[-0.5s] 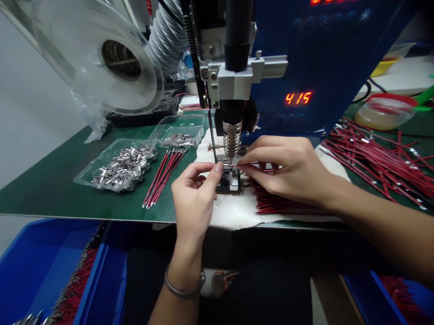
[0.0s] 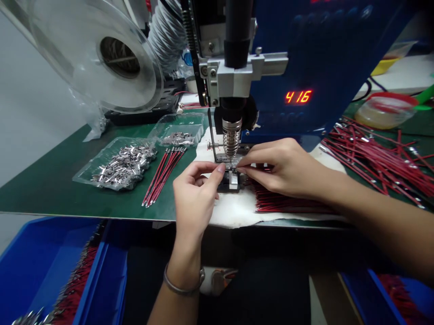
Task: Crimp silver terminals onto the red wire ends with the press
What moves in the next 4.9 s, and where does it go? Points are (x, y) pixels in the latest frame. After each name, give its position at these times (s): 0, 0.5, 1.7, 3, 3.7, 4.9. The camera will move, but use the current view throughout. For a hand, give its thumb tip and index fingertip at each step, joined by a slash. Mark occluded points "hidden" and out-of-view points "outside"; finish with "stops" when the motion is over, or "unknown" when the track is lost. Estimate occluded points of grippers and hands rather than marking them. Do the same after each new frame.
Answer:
right hand: (243, 170)/(237, 173) (245, 172)/(240, 172) (274, 167)/(266, 174) (243, 171)/(235, 173) stops

